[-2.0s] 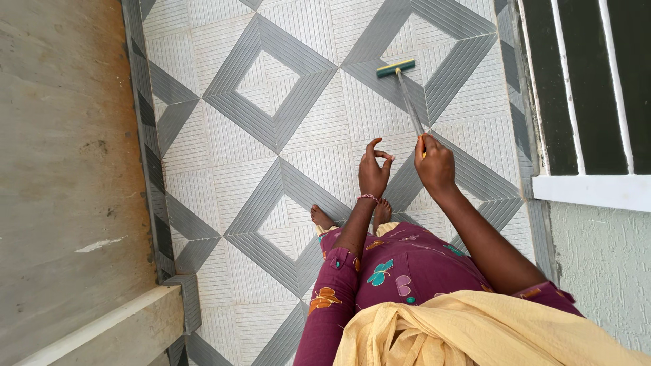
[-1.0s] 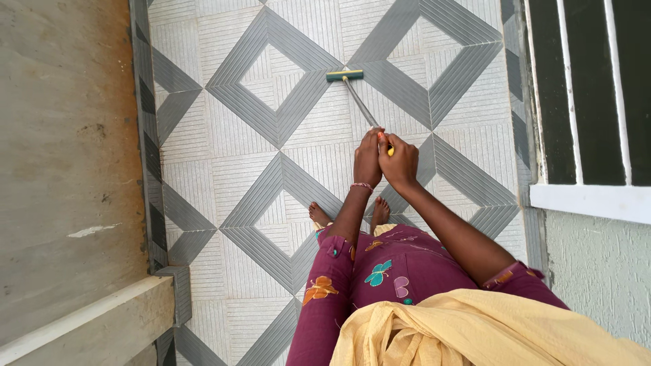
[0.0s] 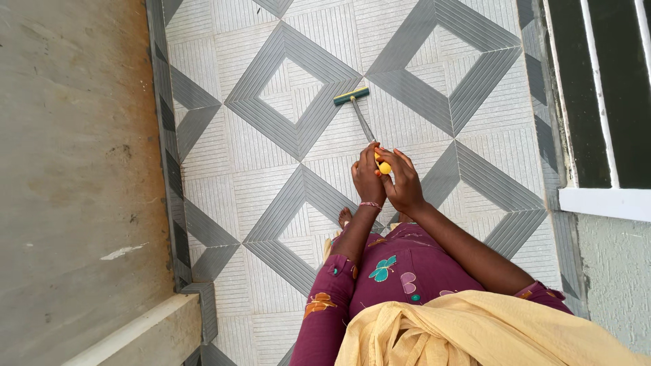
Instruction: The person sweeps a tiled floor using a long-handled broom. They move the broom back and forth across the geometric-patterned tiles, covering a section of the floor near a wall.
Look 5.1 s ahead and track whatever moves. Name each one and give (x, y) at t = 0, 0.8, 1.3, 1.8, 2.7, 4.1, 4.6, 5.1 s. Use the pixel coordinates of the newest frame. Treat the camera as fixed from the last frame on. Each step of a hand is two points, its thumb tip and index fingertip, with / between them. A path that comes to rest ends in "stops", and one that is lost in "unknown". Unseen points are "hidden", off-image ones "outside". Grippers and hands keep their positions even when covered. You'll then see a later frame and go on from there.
long-handled broom with green and yellow head: (363, 122) (357, 123) (343, 124) (327, 125) (319, 127) (322, 123) (336, 125) (354, 121)
left hand: (381, 159)/(376, 141) (380, 167)/(377, 149) (364, 164)/(356, 149) (356, 165)/(346, 149) (343, 163)/(337, 146) (346, 160)/(334, 145) (353, 159)/(348, 146) (365, 162)/(369, 147)
right hand: (378, 171)/(381, 153) (376, 176)/(378, 165) (355, 180)/(358, 166) (349, 179)/(348, 165) (339, 175)/(336, 159) (337, 178)/(329, 164) (344, 179)/(345, 161) (360, 175)/(364, 163)

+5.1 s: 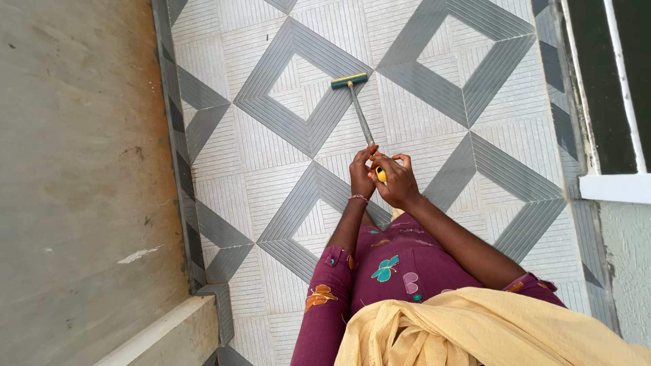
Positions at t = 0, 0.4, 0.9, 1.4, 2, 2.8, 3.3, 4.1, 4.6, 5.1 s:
long-handled broom with green and yellow head: (362, 119) (370, 114) (391, 108) (418, 109) (428, 124) (400, 144) (392, 164) (424, 181) (449, 189) (456, 185)
left hand: (374, 160)/(377, 144) (384, 157)/(381, 145) (405, 155)/(403, 140) (431, 152)/(432, 141) (457, 150)/(448, 155) (436, 169)/(427, 173) (423, 200)/(417, 199) (441, 219)/(439, 215) (459, 220)/(457, 207) (486, 221)/(477, 218)
right hand: (370, 173)/(373, 161) (373, 174)/(379, 153) (396, 173)/(404, 154) (423, 156)/(428, 160) (443, 161)/(445, 168) (419, 183)/(421, 189) (405, 213)/(411, 219) (421, 232)/(427, 240) (457, 220)/(458, 229) (480, 230)/(474, 236)

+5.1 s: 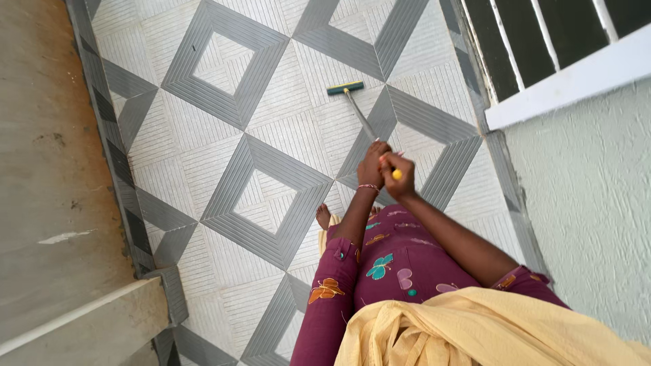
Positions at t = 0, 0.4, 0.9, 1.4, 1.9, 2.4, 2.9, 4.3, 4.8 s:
long-handled broom with green and yellow head: (363, 120) (339, 128) (310, 124) (286, 118) (262, 117) (258, 119) (242, 102) (203, 88) (199, 73)
left hand: (396, 153)/(391, 153) (376, 157)/(367, 159) (341, 148)/(338, 149) (323, 146)/(319, 149) (299, 148)/(295, 151) (298, 140)/(292, 145) (273, 120)/(273, 121) (240, 126)/(237, 126) (239, 110)/(235, 110)
right hand: (384, 156)/(381, 164) (357, 168)/(362, 178) (323, 154)/(328, 164) (305, 154)/(308, 161) (272, 160)/(280, 166) (274, 147)/(279, 155) (254, 127)/(261, 133) (210, 139)/(216, 144) (206, 116)/(212, 118)

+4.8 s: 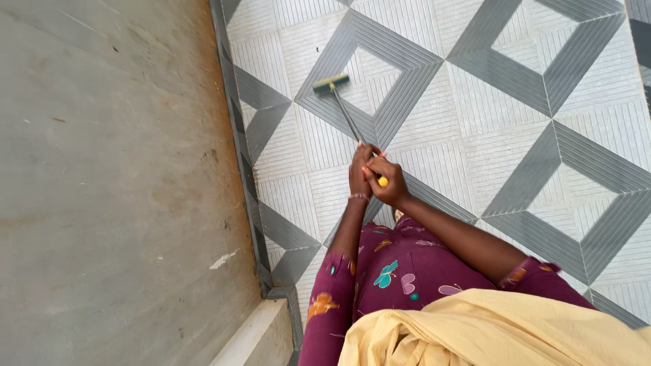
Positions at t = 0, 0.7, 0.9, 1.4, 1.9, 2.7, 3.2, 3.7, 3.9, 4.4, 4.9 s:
long-handled broom with green and yellow head: (349, 119) (358, 120) (368, 127) (363, 148) (369, 142) (371, 166) (372, 168) (385, 181) (385, 182) (372, 185) (356, 190)
left hand: (381, 155)/(375, 154) (383, 163)/(376, 149) (385, 165)/(380, 148) (387, 174)/(388, 169) (394, 172)/(387, 171) (398, 197)/(393, 198) (417, 198)/(399, 206) (422, 203)/(408, 212) (420, 199)/(409, 206) (411, 202)/(400, 209) (395, 203)/(385, 210)
right hand: (362, 168)/(366, 170) (363, 176)/(370, 180) (365, 171)/(372, 177) (376, 181)/(377, 186) (373, 179)/(379, 188) (382, 210)/(387, 217) (397, 217)/(399, 225) (408, 222)/(411, 230) (407, 222)/(411, 230) (397, 225)/(400, 232) (384, 225)/(385, 233)

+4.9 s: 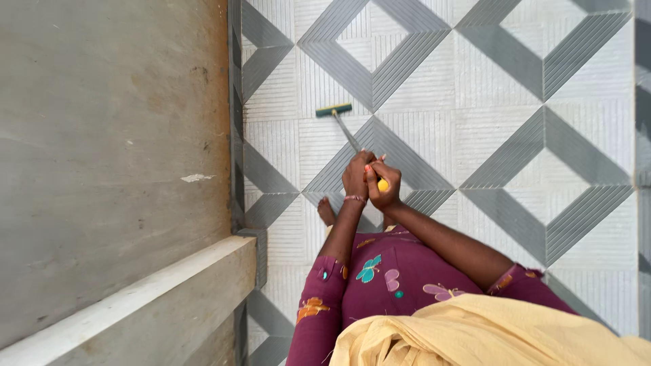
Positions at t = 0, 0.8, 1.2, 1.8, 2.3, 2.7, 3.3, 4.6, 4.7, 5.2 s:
long-handled broom with green and yellow head: (348, 134) (312, 130) (303, 128) (300, 127) (317, 130) (328, 133) (349, 125) (372, 111) (366, 101) (342, 87)
left hand: (383, 157)/(372, 164) (339, 162)/(334, 165) (334, 162)/(328, 164) (331, 160)/(327, 160) (338, 167)/(340, 166) (344, 171)/(343, 170) (362, 168)/(362, 163) (393, 153)/(388, 153) (387, 152)/(382, 149) (371, 134)/(366, 134)
right hand: (368, 168)/(368, 178) (314, 170)/(316, 178) (306, 171)/(308, 180) (303, 172)/(309, 180) (317, 171)/(319, 180) (320, 177)/(323, 183) (334, 178)/(339, 185) (373, 160)/(374, 163) (363, 162)/(369, 167) (349, 137)/(351, 139)

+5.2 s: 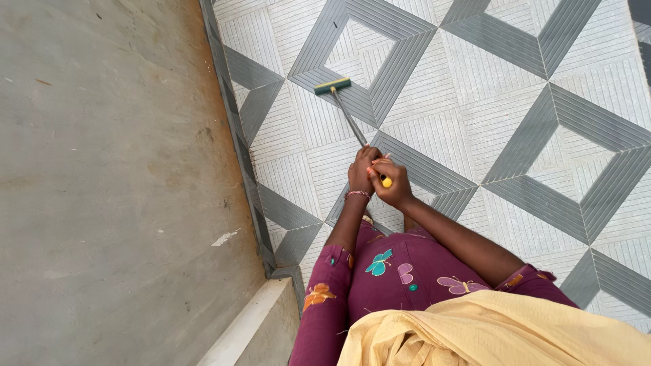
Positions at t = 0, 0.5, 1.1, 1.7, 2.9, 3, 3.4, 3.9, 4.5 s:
long-handled broom with green and yellow head: (350, 120) (323, 117) (342, 117) (375, 98) (375, 81) (382, 100) (369, 68) (378, 81) (383, 101)
left hand: (388, 157)/(381, 158) (357, 159)/(353, 146) (366, 156)/(358, 137) (395, 144)/(392, 130) (404, 125)/(398, 110) (410, 142)/(404, 126) (390, 114)/(383, 97) (402, 132)/(393, 118) (404, 144)/(397, 128)
right hand: (370, 169)/(371, 170) (338, 177)/(341, 176) (343, 159)/(347, 160) (376, 143)/(377, 143) (395, 127)/(396, 128) (396, 141)/(400, 145) (376, 121)/(379, 123) (388, 133)/(390, 133) (391, 140)/(397, 146)

